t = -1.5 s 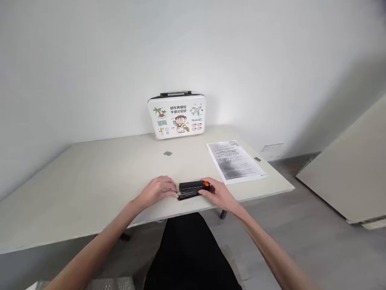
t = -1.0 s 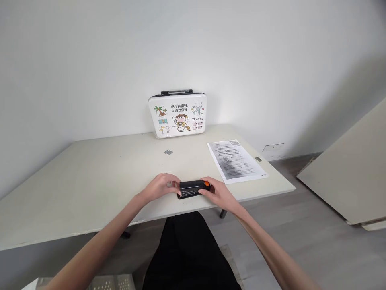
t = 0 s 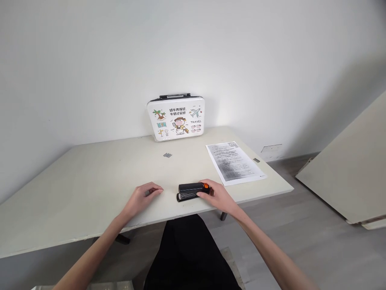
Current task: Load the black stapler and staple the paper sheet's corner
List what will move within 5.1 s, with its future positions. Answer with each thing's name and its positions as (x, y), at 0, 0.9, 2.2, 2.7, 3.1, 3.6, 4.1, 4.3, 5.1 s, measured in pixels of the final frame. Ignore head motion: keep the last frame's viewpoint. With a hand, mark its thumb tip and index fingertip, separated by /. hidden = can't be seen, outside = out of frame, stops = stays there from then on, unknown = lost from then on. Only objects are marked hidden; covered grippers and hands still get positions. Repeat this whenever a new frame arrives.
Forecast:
black stapler with orange button: (192, 191) (233, 182) (222, 180) (222, 180) (214, 178) (211, 179) (211, 180) (210, 180) (208, 180)
printed paper sheet: (233, 162) (233, 162) (171, 210) (167, 208) (170, 209) (176, 211) (179, 218) stops
left hand: (162, 190)/(162, 193) (223, 197)/(226, 183) (183, 227)/(188, 196) (173, 238)/(188, 218) (185, 258)/(194, 220) (193, 192)/(196, 180) (198, 201)/(204, 190) stops
right hand: (199, 192)/(197, 186) (240, 187)/(240, 181) (226, 183)/(226, 179) (226, 184)/(226, 179) (217, 182)/(217, 178) (205, 163)/(204, 170) (197, 165)/(197, 170) (197, 166)/(196, 171) (197, 169)/(197, 175)

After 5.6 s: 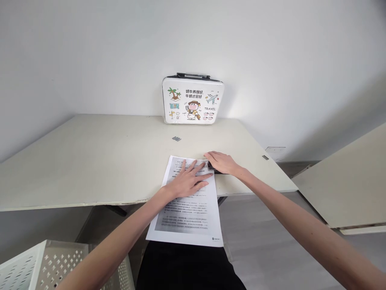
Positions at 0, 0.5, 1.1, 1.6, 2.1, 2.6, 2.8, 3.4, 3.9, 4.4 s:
black stapler with orange button: (217, 168) (217, 168) (217, 168) (221, 167) (220, 166) (231, 160) (232, 159) (233, 159) (239, 154) (241, 152)
printed paper sheet: hidden hidden (187, 198) (188, 198) (180, 195) (188, 192) (193, 189) (226, 161) (236, 153) (236, 153)
right hand: (206, 154)/(205, 161) (207, 155)/(205, 162) (207, 155)/(205, 162) (205, 158)/(203, 158) (221, 170)/(222, 165) (233, 163)/(233, 162) (234, 162)/(234, 160) (237, 160)/(236, 159) (241, 156)/(240, 157) (242, 153)/(242, 153)

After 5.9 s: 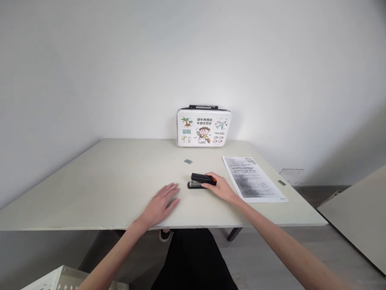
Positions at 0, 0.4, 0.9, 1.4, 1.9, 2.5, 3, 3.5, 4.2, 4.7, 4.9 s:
black stapler with orange button: (202, 181) (202, 188) (207, 188) (208, 188) (208, 189) (209, 190) (208, 189) (207, 190) (207, 189) (207, 193) (205, 199)
silver staple strip: hidden hidden (188, 161) (192, 172) hidden hidden hidden hidden (177, 179) stops
left hand: (178, 200)/(181, 190) (178, 192)/(181, 186) (193, 167)/(193, 162) (188, 172)/(188, 167) (192, 174)/(193, 174) (192, 192)/(193, 187) (197, 194)/(195, 190) (195, 195)/(194, 190) (171, 197)/(169, 181) (179, 182)/(189, 185) (180, 185)/(189, 184)
right hand: (203, 184)/(204, 180) (204, 191)/(204, 186) (209, 191)/(209, 185) (209, 192)/(209, 185) (210, 192)/(210, 186) (211, 190)/(209, 186) (221, 180)/(214, 180) (221, 181)/(214, 182) (217, 181)/(212, 182) (215, 198)/(209, 195) (213, 204)/(202, 206)

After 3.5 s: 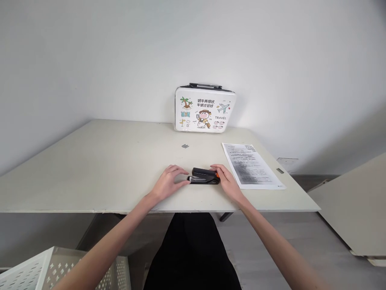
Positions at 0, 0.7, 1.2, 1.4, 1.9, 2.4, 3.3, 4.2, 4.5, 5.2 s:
black stapler with orange button: (203, 176) (203, 175) (204, 179) (202, 185) (208, 179) (214, 172) (189, 154) (188, 153) (190, 152) (181, 147)
silver staple strip: hidden hidden hidden hidden (187, 189) (187, 189) (187, 189) (187, 189) (207, 184) (289, 173)
left hand: (191, 181)/(190, 176) (165, 183)/(163, 167) (174, 168)/(185, 171) (175, 170)/(185, 169) (176, 169)/(184, 170) (187, 171)/(186, 162) (167, 171)/(168, 165) (179, 160)/(176, 149) (191, 155)/(193, 145) (177, 150)/(176, 143)
right hand: (218, 167)/(212, 168) (215, 167)/(209, 168) (212, 184)/(206, 181) (210, 190)/(199, 192) (221, 184)/(206, 183) (215, 178)/(217, 172) (188, 157)/(192, 153) (205, 190)/(205, 188) (202, 186)/(204, 184) (284, 172)/(283, 174)

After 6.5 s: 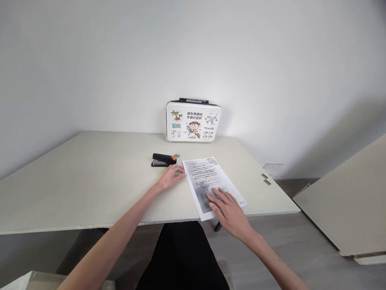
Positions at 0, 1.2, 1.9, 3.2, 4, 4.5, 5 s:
black stapler with orange button: (163, 160) (163, 160) (163, 160) (145, 158) (224, 186) (237, 185) (239, 184)
printed paper sheet: (210, 185) (177, 199) (174, 197) (176, 200) (175, 196) (167, 195) (167, 193)
left hand: (186, 173)/(183, 176) (152, 170)/(152, 170) (155, 174)/(155, 174) (136, 172)/(137, 175) (159, 188)/(158, 182) (161, 189)/(161, 180) (216, 189)/(211, 186)
right hand: (213, 206)/(207, 195) (193, 206)/(188, 198) (188, 196)/(184, 192) (154, 158)/(152, 153) (224, 188)/(219, 181) (239, 178)/(231, 177) (235, 179)/(228, 178)

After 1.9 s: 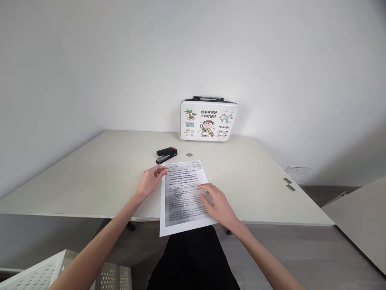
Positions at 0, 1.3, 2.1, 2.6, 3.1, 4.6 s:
black stapler with orange button: (166, 155) (163, 154) (238, 188) (243, 186) stops
printed paper sheet: (186, 194) (188, 197) (187, 193) (179, 192) stops
silver staple strip: (158, 165) (158, 165) (158, 165) (158, 165) (158, 165) (218, 182)
left hand: (168, 170)/(168, 171) (151, 168)/(151, 170) (172, 185)/(171, 178) (174, 186)/(174, 177) (230, 189)/(225, 186) (219, 182)/(218, 181)
right hand: (201, 194)/(197, 190) (167, 155)/(165, 150) (240, 189)/(234, 181) (257, 179)/(247, 178) (252, 180)/(244, 179) (250, 181)/(242, 183)

